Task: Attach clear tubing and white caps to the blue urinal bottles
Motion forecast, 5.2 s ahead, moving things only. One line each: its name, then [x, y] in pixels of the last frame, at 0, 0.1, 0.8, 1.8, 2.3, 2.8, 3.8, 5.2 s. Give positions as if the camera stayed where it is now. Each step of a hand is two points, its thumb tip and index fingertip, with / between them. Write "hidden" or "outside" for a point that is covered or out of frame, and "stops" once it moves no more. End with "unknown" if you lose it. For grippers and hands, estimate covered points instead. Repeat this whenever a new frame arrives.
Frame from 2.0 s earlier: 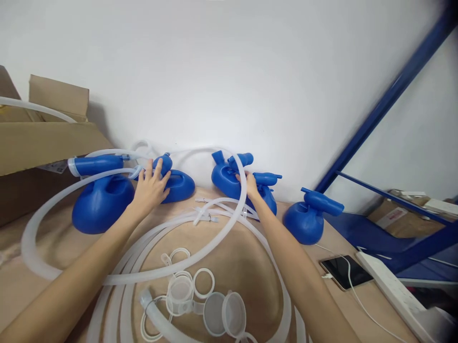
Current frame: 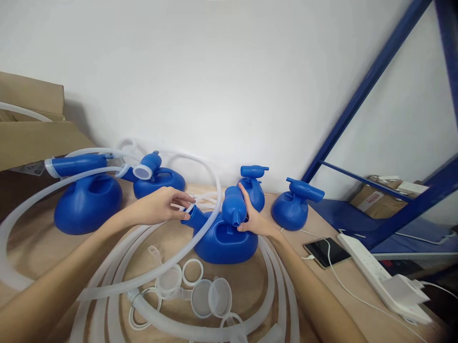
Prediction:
blue funnel attachment: [234, 206] [234, 206] [232, 204] [229, 198] [232, 194] [249, 182] [242, 193] [239, 201]
white plastic ring: [192, 272] [192, 272] [192, 272] [192, 272] [192, 272] [197, 254] [209, 210] [213, 199]
left hand: [192, 217]/[197, 205] [190, 218]/[197, 209] [193, 218]/[197, 207] [204, 222]/[207, 213] [207, 221]/[211, 210] unknown
right hand: [233, 229]/[241, 182] [232, 227]/[240, 183] [236, 217]/[231, 186] [227, 206]/[229, 184] [232, 200]/[235, 181] [262, 184]/[248, 177] [261, 184]/[239, 182] [257, 192]/[234, 183]

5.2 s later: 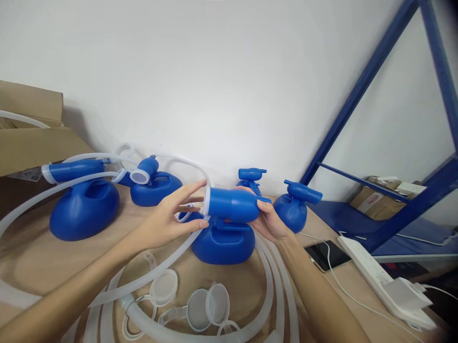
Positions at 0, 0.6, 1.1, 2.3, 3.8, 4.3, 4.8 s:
blue funnel attachment: [233, 205] [232, 211] [234, 212] [240, 218] [240, 217] [238, 215] [235, 213]
white plastic ring: [183, 215] [185, 212] [187, 214] [187, 227] [189, 234] [187, 230] [189, 218]
white plastic ring: [207, 203] [234, 230] [237, 229] [247, 237] [247, 235] [245, 234] [237, 231]
white cap with tube connector: hidden hidden hidden [189, 209] [179, 227] [184, 222] [188, 217]
left hand: [206, 223]/[210, 184] [232, 237]/[231, 219] [151, 238]/[146, 241] [187, 202]/[183, 203] [174, 246]/[195, 219] [173, 231]/[192, 213] [193, 223]/[193, 210]
right hand: [251, 196]/[230, 187] [235, 228]/[235, 227] [240, 227]/[232, 218] [243, 206]/[238, 202] [235, 227]/[230, 219] [234, 227]/[231, 221] [234, 222]/[237, 222]

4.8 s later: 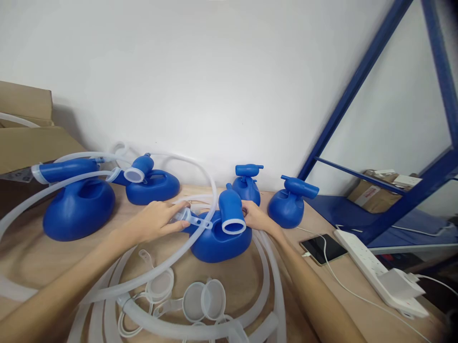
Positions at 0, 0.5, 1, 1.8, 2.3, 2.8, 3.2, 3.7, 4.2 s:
blue urinal bottle: [219, 241] [220, 240] [221, 240] [218, 235] [218, 237] [216, 236] [216, 234] [214, 230] [211, 227]
blue funnel attachment: [231, 209] [230, 209] [230, 208] [227, 205] [226, 208] [227, 207] [225, 205] [220, 201] [212, 196]
white plastic ring: [233, 227] [231, 224] [230, 223] [229, 221] [227, 224] [231, 225] [227, 222] [221, 217] [210, 210]
white cap with tube connector: [183, 214] [182, 208] [182, 204] hidden hidden hidden [187, 204] [178, 200] [173, 194]
clear corrugated tube: [276, 286] [273, 283] [270, 279] [269, 279] [268, 279] [267, 278] [268, 278] [264, 276] hidden
left hand: [189, 220]/[189, 207] [190, 211]/[189, 202] [189, 205]/[182, 210] [200, 206]/[199, 209] [196, 210]/[196, 213] [196, 210]/[196, 211] [195, 212]/[199, 192] [188, 205]/[184, 193] [182, 198]/[179, 186]
right hand: [230, 218]/[234, 218] [230, 220]/[227, 214] [227, 218]/[226, 213] [225, 218]/[223, 212] [222, 225]/[222, 210] [222, 223]/[221, 212] [223, 222]/[221, 213] [250, 239]/[236, 213] unknown

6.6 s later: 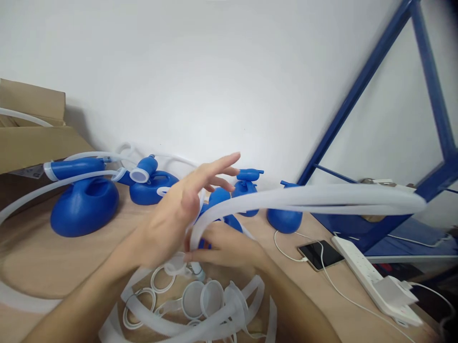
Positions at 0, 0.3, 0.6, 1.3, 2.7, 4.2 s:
blue funnel attachment: [219, 197] [220, 202] [219, 206] [220, 205] [223, 206] [224, 207]
clear corrugated tube: hidden [432, 213] [373, 221] [331, 158] [346, 172] [371, 196]
left hand: [211, 187]/[236, 160] [232, 213]/[226, 184] [224, 233]/[226, 189] stops

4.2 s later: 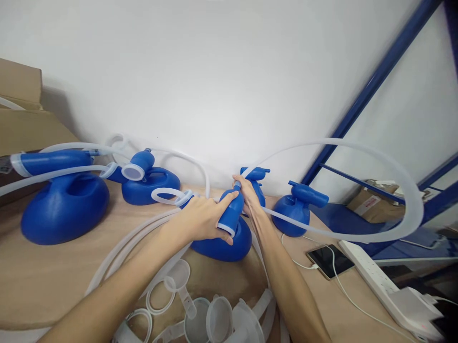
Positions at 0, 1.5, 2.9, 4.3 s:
white plastic ring: [225, 230] [223, 229] [216, 230] [213, 231]
clear corrugated tube: [414, 205] [437, 250] [397, 287] [397, 284]
right hand: [232, 174]/[239, 185] [240, 191]/[240, 191] [245, 194]/[241, 191] [246, 193]/[241, 193]

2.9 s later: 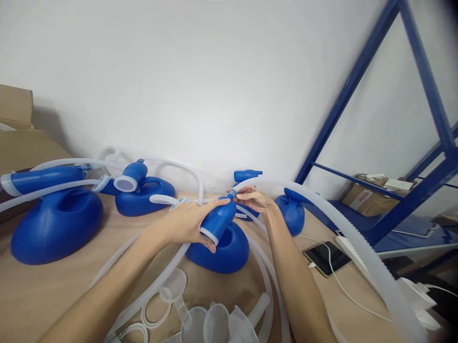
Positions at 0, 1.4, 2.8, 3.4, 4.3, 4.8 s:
clear corrugated tube: [379, 276] [379, 274] [395, 281] [400, 282] [406, 279] [397, 280]

